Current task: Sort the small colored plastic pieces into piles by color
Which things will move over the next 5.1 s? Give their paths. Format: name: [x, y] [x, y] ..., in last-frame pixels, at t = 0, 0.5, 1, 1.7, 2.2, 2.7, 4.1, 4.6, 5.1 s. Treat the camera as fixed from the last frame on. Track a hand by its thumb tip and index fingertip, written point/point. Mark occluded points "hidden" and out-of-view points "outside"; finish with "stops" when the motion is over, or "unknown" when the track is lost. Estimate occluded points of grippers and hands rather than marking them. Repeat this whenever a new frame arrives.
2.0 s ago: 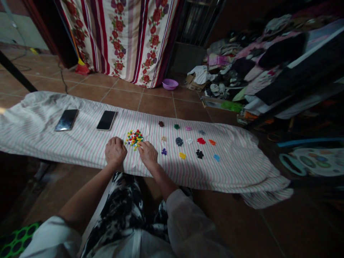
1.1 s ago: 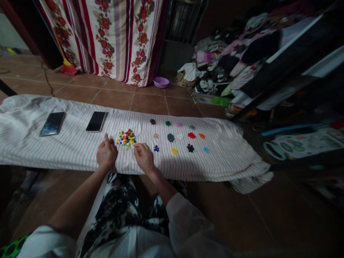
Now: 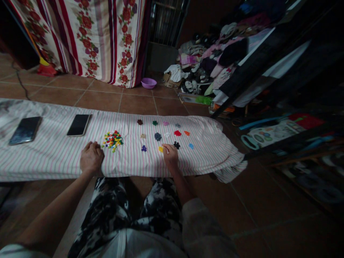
small green plastic piece: hidden hidden hidden hidden hidden [122, 143] [159, 122] [158, 122] hidden
left hand: [98, 148]/[99, 145] [98, 148]/[98, 144] [97, 146]/[90, 139] [97, 149]/[99, 145] [97, 149]/[99, 145] [98, 149]/[99, 145] [99, 149]/[100, 146] [99, 149]/[100, 146] [99, 148]/[100, 143]
right hand: [165, 148]/[161, 146] [167, 150]/[161, 145] [167, 150]/[163, 145] [142, 151]/[136, 147] [125, 146]/[121, 142] [123, 145]/[123, 143] [161, 124]/[159, 121] stops

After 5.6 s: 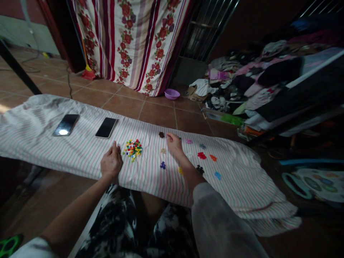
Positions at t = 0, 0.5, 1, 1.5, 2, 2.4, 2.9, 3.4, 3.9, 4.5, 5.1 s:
small white plastic piece: hidden hidden [141, 148] [142, 147] [147, 148] [174, 148] [190, 155] [191, 154] hidden hidden hidden
left hand: [120, 151]/[115, 141] [119, 154]/[118, 145] [120, 154]/[120, 149] stops
right hand: [169, 139]/[165, 134] [143, 151]/[138, 150] [144, 151]/[140, 149] [145, 151]/[141, 149] [150, 153]/[147, 150] [176, 151]/[173, 148] [193, 157]/[190, 155] [195, 157]/[191, 154] [187, 153]/[182, 150] [151, 152]/[146, 149] [143, 145]/[140, 143]

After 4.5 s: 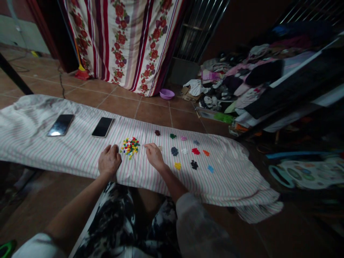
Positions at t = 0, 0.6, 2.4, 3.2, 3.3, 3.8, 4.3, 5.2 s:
small red plastic piece: hidden [137, 141] hidden [200, 155] [198, 155] [197, 154] hidden hidden
right hand: [148, 149]/[143, 146] [140, 143]/[137, 141] unknown

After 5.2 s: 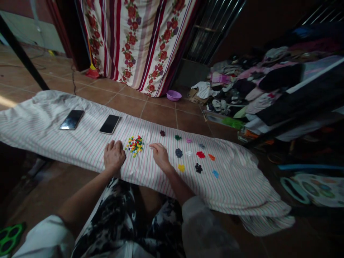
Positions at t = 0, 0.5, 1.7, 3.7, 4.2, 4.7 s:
small red plastic piece: hidden hidden [142, 137] [203, 158] [204, 159] hidden
right hand: [155, 148]/[148, 146] [145, 143]/[138, 138] [144, 138]/[141, 138] [205, 160]/[204, 160] stops

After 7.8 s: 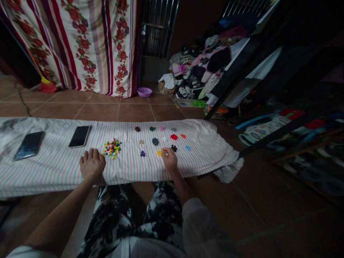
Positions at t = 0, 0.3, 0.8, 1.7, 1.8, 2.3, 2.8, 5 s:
small white plastic piece: hidden hidden hidden hidden hidden [117, 151] [120, 151] [164, 141]
right hand: [164, 152]/[162, 151] [164, 153]/[160, 152] [166, 153]/[162, 151] [125, 153]/[120, 152] [121, 153]/[117, 152] [120, 153]/[117, 152] [122, 153]/[120, 152] [165, 143]/[165, 139]

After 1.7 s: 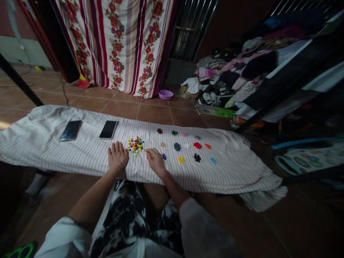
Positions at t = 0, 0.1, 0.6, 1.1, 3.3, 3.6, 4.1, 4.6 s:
small white plastic piece: hidden hidden [140, 150] [143, 150] [188, 148] hidden hidden hidden
right hand: [148, 153]/[144, 151] [144, 152]/[140, 150] [142, 152]/[140, 151] [144, 153]/[142, 151] [188, 150]/[188, 146] [183, 149]/[181, 145] [148, 151]/[142, 148] [141, 153]/[137, 151]

